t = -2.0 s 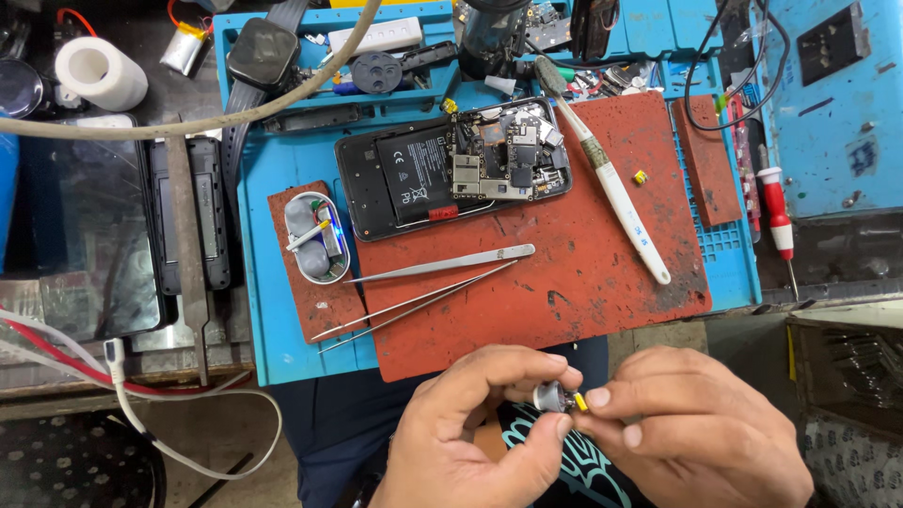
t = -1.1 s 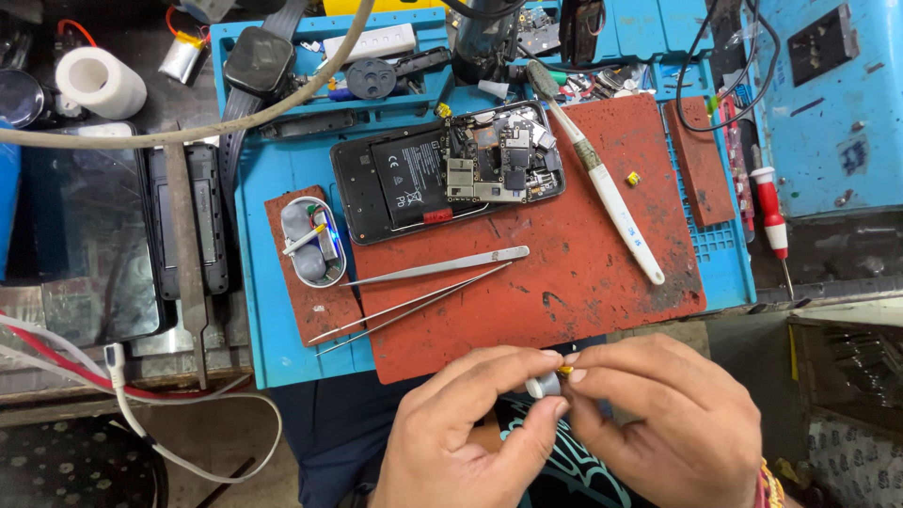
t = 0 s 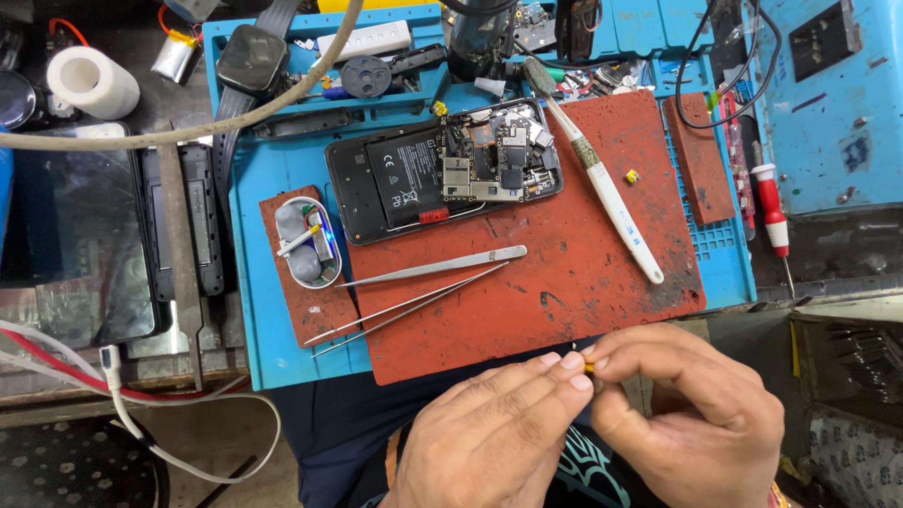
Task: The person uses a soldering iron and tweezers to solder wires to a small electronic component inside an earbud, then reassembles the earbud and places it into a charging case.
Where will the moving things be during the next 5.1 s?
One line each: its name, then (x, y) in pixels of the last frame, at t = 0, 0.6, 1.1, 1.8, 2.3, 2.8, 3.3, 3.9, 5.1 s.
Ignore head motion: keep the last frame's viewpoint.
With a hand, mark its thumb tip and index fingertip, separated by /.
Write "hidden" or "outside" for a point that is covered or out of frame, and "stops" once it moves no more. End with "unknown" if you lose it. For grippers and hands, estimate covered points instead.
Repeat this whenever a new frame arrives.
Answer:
grey and white earbud: (587, 368) (592, 371) (600, 381) (572, 395) (570, 397) (568, 397) (558, 391) (549, 405) (551, 392)
left hand: (560, 414)/(573, 379) (565, 413)/(579, 377) (568, 417)/(584, 389) (557, 422)/(568, 369) (560, 416)/(569, 372) (556, 414)/(561, 374) (548, 411)/(549, 378) (543, 417)/(535, 384) (538, 406)/(533, 376)
right hand: (599, 379)/(607, 362) (600, 379)/(609, 360) (610, 387)/(620, 368) (599, 401)/(617, 375) (585, 403)/(609, 379) (582, 403)/(600, 376) (571, 422)/(575, 378) (556, 429)/(581, 387) (554, 415)/(574, 404)

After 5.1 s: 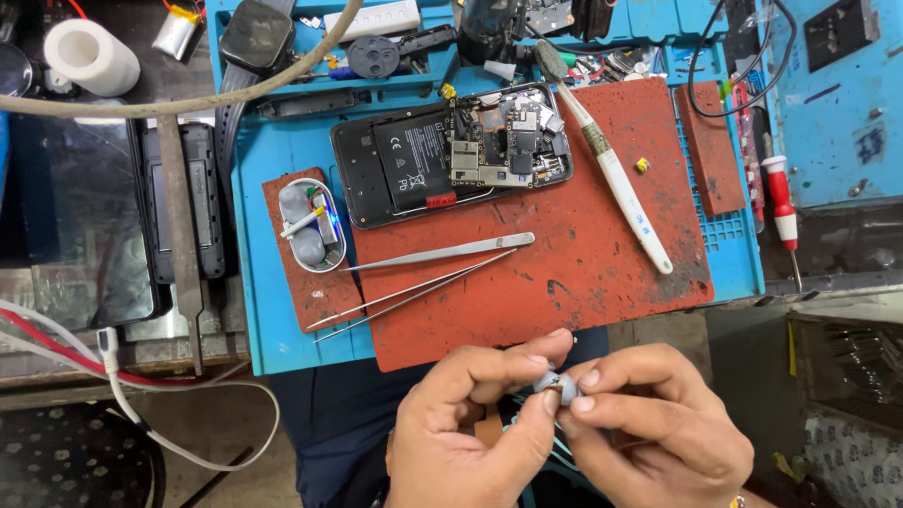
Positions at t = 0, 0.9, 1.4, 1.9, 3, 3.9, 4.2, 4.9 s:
grey and white earbud: (557, 388) (577, 390) (581, 393) (573, 384) (577, 372) (597, 388) (605, 393) hidden
grey earbud charging case: (312, 224) (312, 224) (312, 224) (312, 224) (298, 240) (589, 385) (578, 357) (550, 368)
left hand: (544, 402)/(539, 371) (560, 412)/(573, 382) (570, 418)/(574, 387) (585, 431)/(564, 377) (320, 262)/(277, 197) (550, 415)/(598, 361) (565, 408)/(532, 315) (532, 390)/(516, 328)
right hand: (560, 411)/(581, 401) (589, 410)/(597, 388) (595, 411)/(621, 346) (602, 383)/(598, 353) (602, 379)/(584, 365) (614, 392)/(560, 361) (644, 372)/(580, 340) (566, 425)/(579, 364)

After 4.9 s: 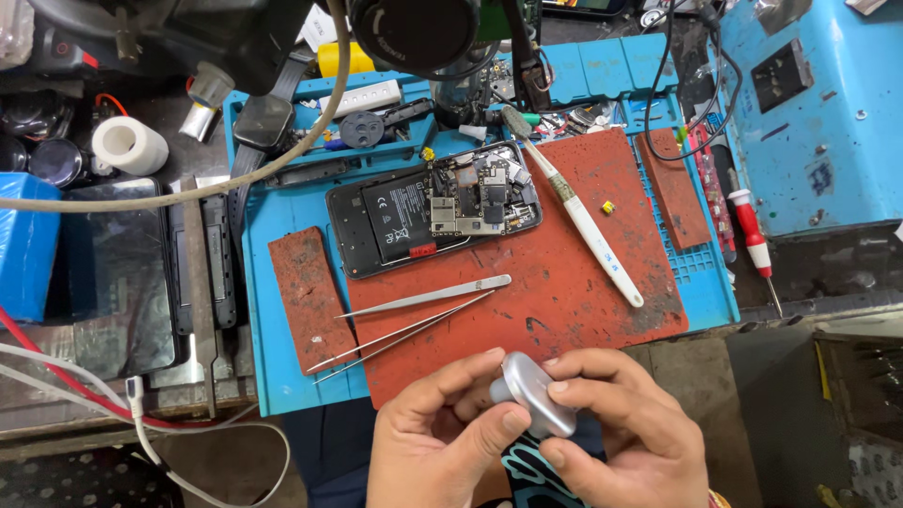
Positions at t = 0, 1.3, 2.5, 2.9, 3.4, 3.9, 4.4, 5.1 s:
grey and white earbud: hidden hidden hidden hidden (639, 364) (618, 393) (584, 406) (556, 409)
grey earbud charging case: (533, 395) (541, 468) (555, 450) (553, 443) (530, 410) (517, 400) (536, 419) (529, 415)
left hand: (516, 416)/(502, 359) (521, 438)/(545, 415) (535, 481)/(535, 413) (524, 466)/(530, 402) (502, 445)/(494, 379) (501, 436)/(476, 377) (527, 474)/(494, 419) (526, 471)/(492, 415)
right hand: (551, 450)/(560, 390) (577, 482)/(546, 459) (576, 503)/(561, 419) (597, 460)/(566, 408) (655, 391)/(622, 335) (635, 413)/(620, 373) (576, 429)/(596, 395) (556, 419)/(589, 409)

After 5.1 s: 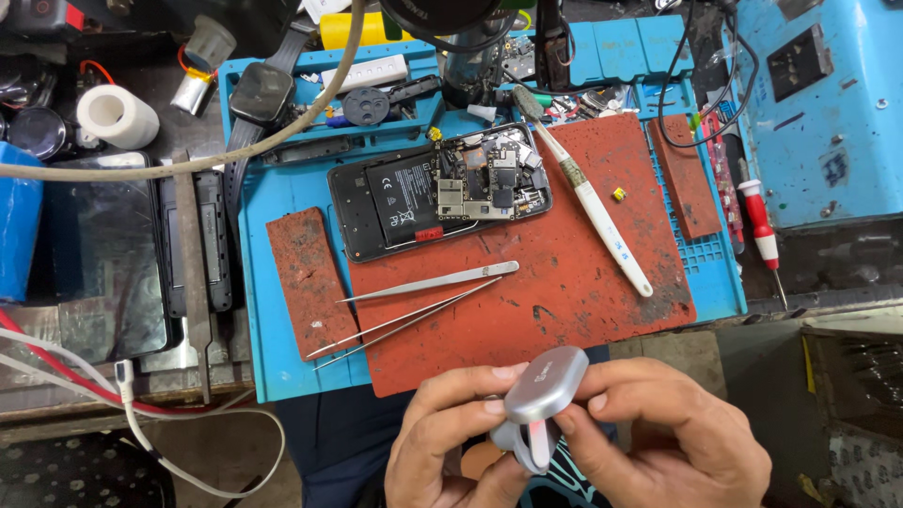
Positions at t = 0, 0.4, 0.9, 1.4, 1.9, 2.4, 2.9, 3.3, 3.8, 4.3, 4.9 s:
grey and white earbud: (566, 399) (550, 401) (554, 405) (558, 410) (563, 415) (552, 403) (553, 392) (553, 384) (555, 395) (558, 400) (554, 378)
grey earbud charging case: (539, 405) (523, 398) (534, 407) (538, 404) (540, 404) (531, 391) (542, 396) (535, 395) (529, 386) (532, 383) (536, 393)
left hand: (536, 462)/(501, 405) (510, 440)/(477, 378) (518, 433)/(494, 373) (517, 430)/(502, 370) (520, 438)/(500, 377) (508, 427)/(488, 371) (535, 444)/(500, 395) (530, 437)/(493, 382) (518, 424)/(489, 368) (515, 422)/(485, 373) (545, 438)/(502, 392)
right hand: (565, 408)/(600, 399) (564, 425)/(607, 344) (561, 447)/(575, 390) (579, 432)/(578, 362) (611, 388)/(608, 348) (538, 423)/(562, 408) (563, 413)/(565, 366) (569, 385)/(575, 353) (573, 425)/(569, 375) (575, 428)/(561, 366) (572, 390)/(568, 365)

